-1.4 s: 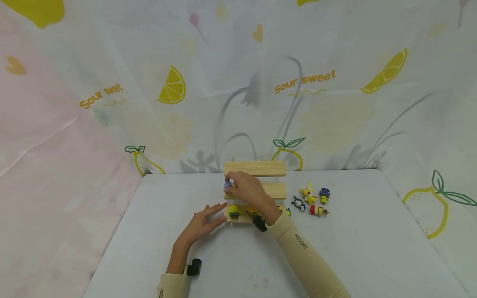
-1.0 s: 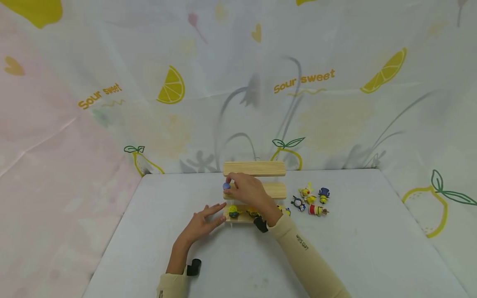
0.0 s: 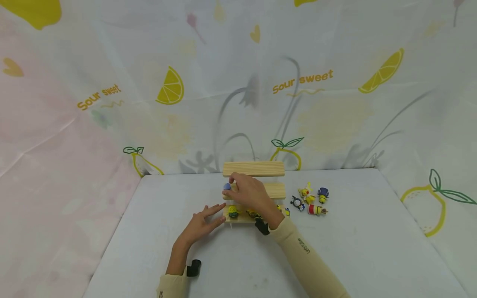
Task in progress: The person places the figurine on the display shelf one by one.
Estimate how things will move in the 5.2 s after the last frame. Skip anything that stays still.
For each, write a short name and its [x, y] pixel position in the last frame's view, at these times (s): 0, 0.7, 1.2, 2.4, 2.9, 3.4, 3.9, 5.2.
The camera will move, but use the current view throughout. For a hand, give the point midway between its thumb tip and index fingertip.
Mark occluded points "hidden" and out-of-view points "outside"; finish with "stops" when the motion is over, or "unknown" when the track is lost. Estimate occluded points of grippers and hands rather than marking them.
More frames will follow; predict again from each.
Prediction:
black-hooded white and purple figurine: [297, 204] [297, 204] [297, 204] [297, 204] [297, 204] [296, 201] [296, 200] [300, 185]
right hand: [223, 190] [245, 187] [263, 188] [289, 194] [292, 199] [293, 202] [293, 205] [294, 187]

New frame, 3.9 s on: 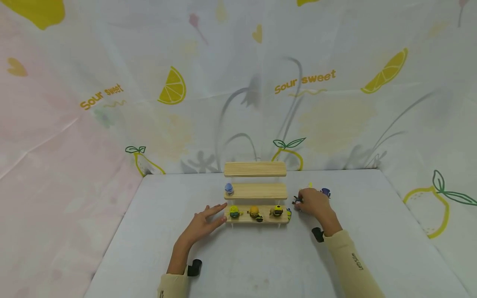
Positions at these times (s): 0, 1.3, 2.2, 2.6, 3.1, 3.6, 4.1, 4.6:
black-hooded white and purple figurine: [297, 200] [301, 186] [282, 181] [271, 182] [263, 182] [255, 183] [249, 184] [252, 187]
right hand: [294, 205] [295, 188] [276, 183] [265, 183] [257, 183] [248, 184] [243, 184] [245, 187]

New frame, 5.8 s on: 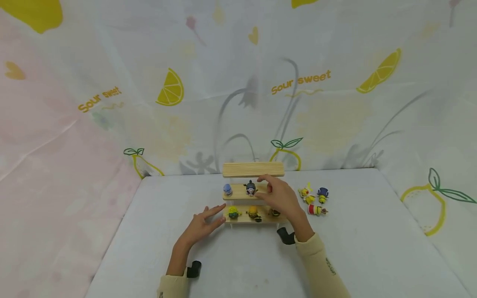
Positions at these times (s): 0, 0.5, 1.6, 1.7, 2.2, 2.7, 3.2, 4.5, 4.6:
right hand: [252, 188] [267, 191] [292, 202] [294, 203] [304, 210] [311, 213] [316, 214] [318, 209] [317, 209]

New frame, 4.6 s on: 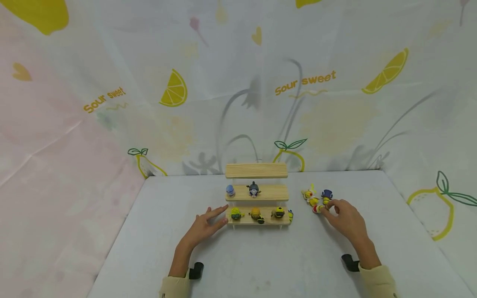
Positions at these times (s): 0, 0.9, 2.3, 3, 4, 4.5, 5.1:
red and yellow crowned minion figurine: [320, 208] [320, 204] [292, 185] [280, 188] stops
right hand: [321, 211] [319, 205] [292, 184] [279, 185] [273, 187] [277, 186] [287, 186]

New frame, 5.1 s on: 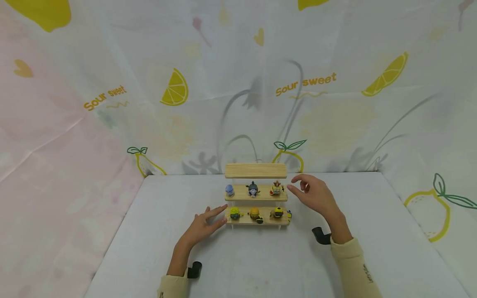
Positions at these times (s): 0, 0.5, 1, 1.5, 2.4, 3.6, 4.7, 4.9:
right hand: [287, 186] [293, 190] [297, 194] [300, 194] [302, 196] [302, 199] [300, 192] [300, 189]

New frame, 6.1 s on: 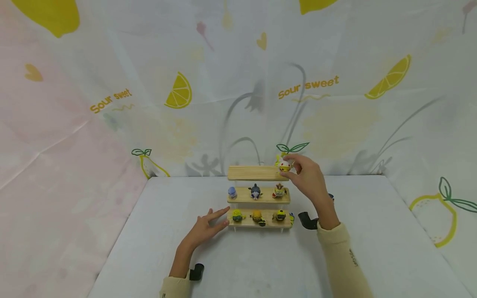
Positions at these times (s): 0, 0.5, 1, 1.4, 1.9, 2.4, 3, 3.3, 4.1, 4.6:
white and yellow long-eared figurine: [284, 165] [265, 164] [248, 163] [240, 163] [235, 164] stops
right hand: [278, 167] [258, 165] [241, 164] [232, 163] [227, 164] [227, 164] [228, 164] [231, 165] [251, 170] [261, 172]

